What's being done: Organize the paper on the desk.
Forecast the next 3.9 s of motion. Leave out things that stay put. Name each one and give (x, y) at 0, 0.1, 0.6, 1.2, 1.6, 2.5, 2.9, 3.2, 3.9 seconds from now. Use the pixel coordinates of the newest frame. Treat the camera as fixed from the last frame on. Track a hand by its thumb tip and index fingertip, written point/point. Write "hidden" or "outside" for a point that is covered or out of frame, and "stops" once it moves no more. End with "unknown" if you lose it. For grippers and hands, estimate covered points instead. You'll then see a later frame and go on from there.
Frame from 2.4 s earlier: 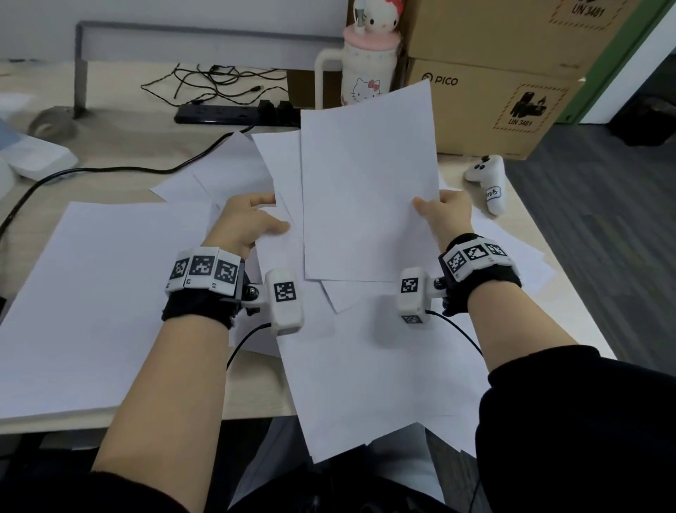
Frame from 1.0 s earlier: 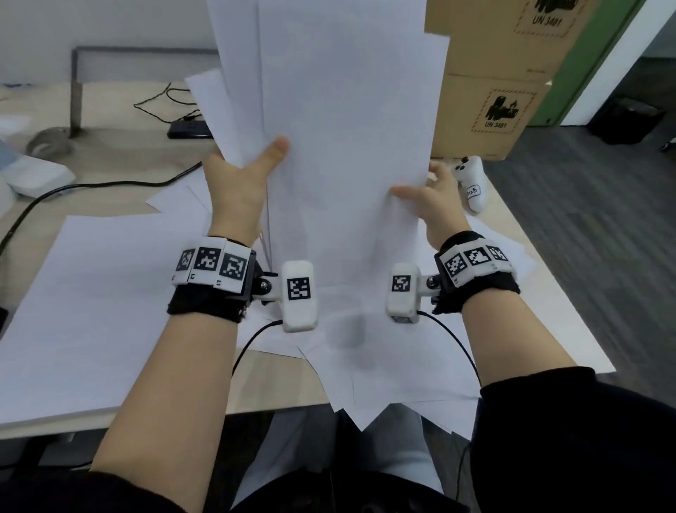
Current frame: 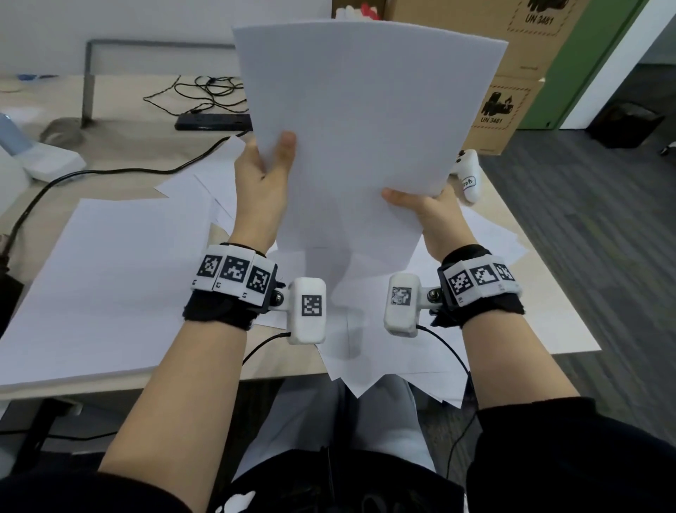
gathered stack of white paper: (359, 143) (362, 133) (364, 139) (371, 156) (376, 156) (413, 254) (418, 254) (417, 256) (374, 214)
left hand: (288, 134)/(291, 132) (281, 124)/(292, 120) (286, 146)/(295, 164) (281, 164)/(287, 153) (283, 169)/(295, 174) (350, 257)/(356, 242) (342, 247)/(336, 231) (347, 243)/(348, 241) (283, 198)/(289, 205)
right hand: (383, 197)/(388, 178) (386, 191)/(393, 171) (387, 203)/(397, 186) (385, 219)/(390, 198) (399, 214)/(405, 202) (454, 266)/(466, 265) (456, 268)/(467, 266) (455, 269)/(468, 266) (405, 228)/(412, 225)

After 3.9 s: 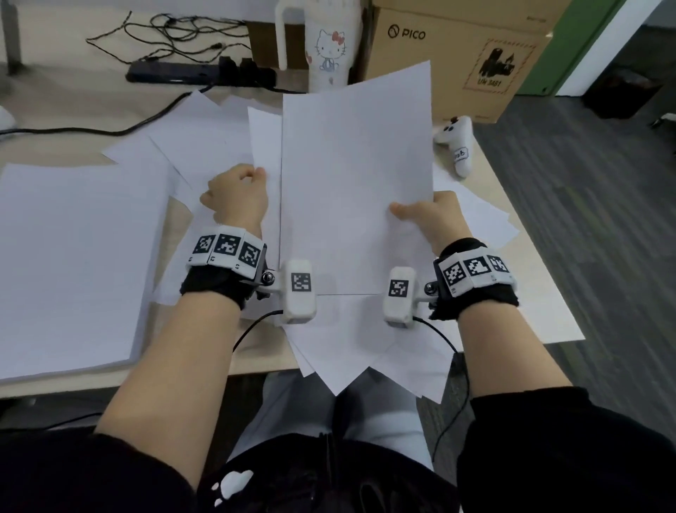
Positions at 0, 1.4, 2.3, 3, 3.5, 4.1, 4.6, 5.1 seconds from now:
gathered stack of white paper: (357, 190) (320, 81) (314, 108) (331, 192) (330, 190) (328, 185) (337, 181) (328, 195)
loose white paper sheets: hidden hidden hidden (218, 159) (218, 159) (221, 153) (180, 94) (139, 111)
left hand: (253, 170)/(261, 178) (235, 71)/(235, 58) (207, 98)/(224, 108) (237, 218)/(208, 204) (222, 197)/(187, 192) (238, 171)/(221, 180) (193, 128)/(193, 119) (144, 99)/(129, 92)
right hand: (391, 208)/(398, 204) (381, 142)/(416, 108) (346, 165)/(356, 145) (360, 213)/(380, 211) (365, 208)/(386, 203) (366, 205)/(384, 199) (371, 202)/(390, 196) (369, 220)/(376, 213)

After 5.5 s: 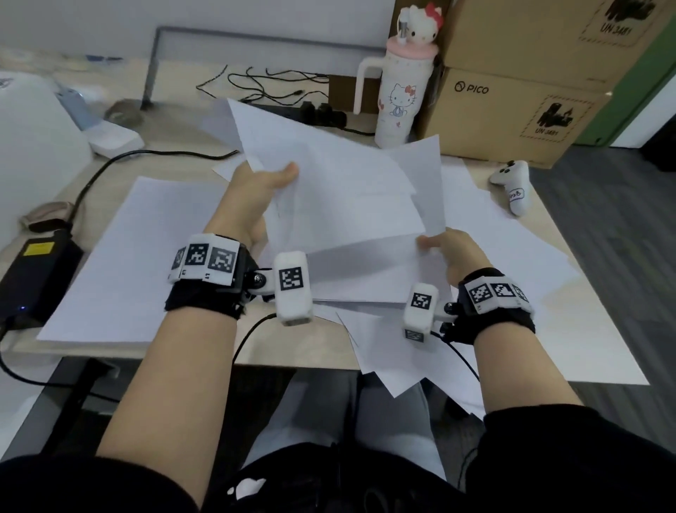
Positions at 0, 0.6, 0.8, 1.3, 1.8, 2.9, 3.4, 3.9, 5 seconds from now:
gathered stack of white paper: (375, 238) (370, 232) (376, 225) (386, 157) (411, 149) (420, 164) (413, 162) (404, 215) (420, 210)
loose white paper sheets: (327, 185) (369, 212) (377, 210) hidden hidden hidden hidden hidden hidden
loose white paper sheets: hidden hidden hidden hidden hidden hidden hidden (331, 218) (342, 192)
left hand: (297, 168)/(295, 156) (306, 249)/(308, 215) (314, 250)/(330, 233) (323, 185)/(304, 154) (349, 141)/(342, 139) (327, 167)/(350, 165) (319, 177)/(329, 185) (317, 223)/(301, 207) (324, 206)/(323, 196)
right hand: (420, 243)/(419, 240) (422, 241)/(423, 251) (412, 245)/(412, 245) (438, 204)/(434, 187) (433, 201)/(443, 183) (430, 221)/(442, 203) (435, 213)/(437, 206) (445, 228)/(448, 227) (455, 233)/(461, 230)

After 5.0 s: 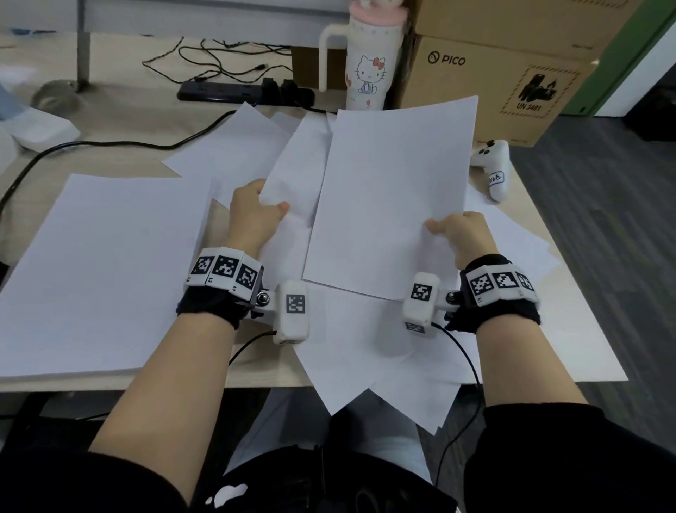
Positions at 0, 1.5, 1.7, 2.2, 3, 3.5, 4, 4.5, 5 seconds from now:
gathered stack of white paper: (393, 201) (354, 223) (347, 235) (346, 225) (358, 140) (358, 148) (369, 143) (365, 143) (374, 144)
loose white paper sheets: (304, 185) (329, 198) (344, 229) (342, 221) hidden hidden hidden hidden hidden
left hand: (284, 202)/(283, 191) (263, 197)/(240, 167) (277, 230)/(269, 201) (283, 238)/(283, 234) (274, 165)/(255, 129) (265, 90)/(238, 69) (305, 110)/(259, 68) (290, 119)/(262, 101) (294, 173)/(275, 158)
right hand: (430, 226)/(437, 222) (406, 240)/(409, 243) (399, 220)/(394, 235) (389, 242)/(387, 222) (405, 198)/(406, 189) (410, 188)/(415, 171) (397, 191)/(416, 165) (396, 196)/(412, 173) (401, 212)/(401, 204)

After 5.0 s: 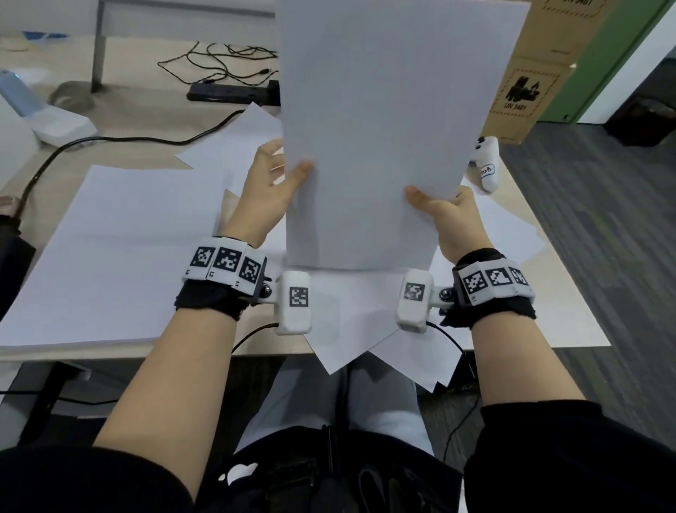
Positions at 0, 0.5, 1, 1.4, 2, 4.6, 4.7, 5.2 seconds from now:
gathered stack of white paper: (380, 132) (394, 235) (399, 241) (398, 241) (400, 236) (353, 205) (345, 210) (335, 212)
loose white paper sheets: hidden (299, 245) (306, 252) (315, 248) (316, 242) (265, 197) (260, 197) (259, 198)
left hand: (309, 158)/(289, 147) (316, 267)/(292, 228) (326, 264)/(300, 227) (328, 257)/(310, 231) (343, 230)/(324, 236) (249, 220)/(244, 222) (251, 229)/(241, 228) (269, 206)/(246, 197)
right hand: (405, 193)/(405, 187) (428, 247)/(451, 246) (433, 254)/(459, 254) (433, 255)/(458, 255) (431, 250)/(453, 253) (396, 208)/(415, 206) (389, 211)/(408, 210) (384, 222)/(389, 221)

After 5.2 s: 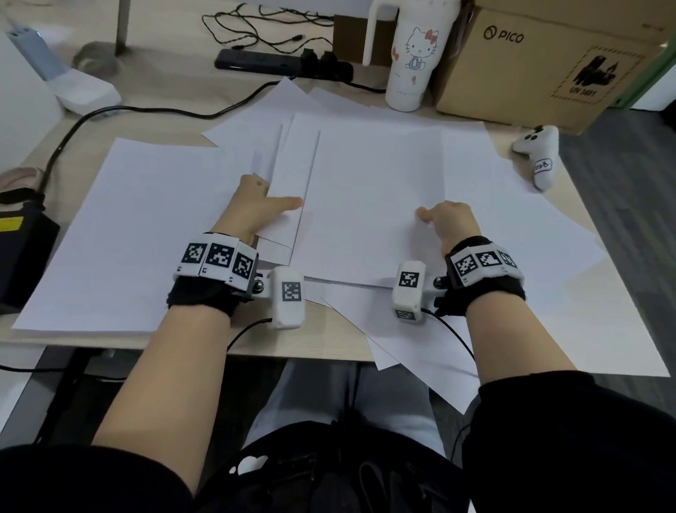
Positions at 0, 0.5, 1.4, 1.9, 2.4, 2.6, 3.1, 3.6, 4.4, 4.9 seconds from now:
gathered stack of white paper: (370, 203) (371, 202) (448, 100) (442, 118) (446, 119) (453, 107) (446, 126) (447, 127) (440, 150) (416, 243)
loose white paper sheets: (290, 185) (302, 175) (292, 127) hidden hidden hidden hidden hidden hidden hidden
left hand: (301, 195)/(276, 183) (319, 209)/(305, 188) (319, 104)/(304, 81) (327, 134)/(344, 127) (350, 118)/(350, 111) (355, 96)/(366, 110) (349, 125)/(355, 163) (346, 148)/(352, 151) (309, 194)/(284, 191) (321, 246)/(276, 219)
right hand: (423, 219)/(428, 217) (430, 207)/(444, 208) (474, 177)/(484, 163) (481, 187)/(478, 178) (476, 186)/(482, 179) (482, 172)/(492, 169) (467, 196)/(477, 185) (460, 210)/(466, 195) (462, 217)/(467, 212) (454, 262)/(486, 263)

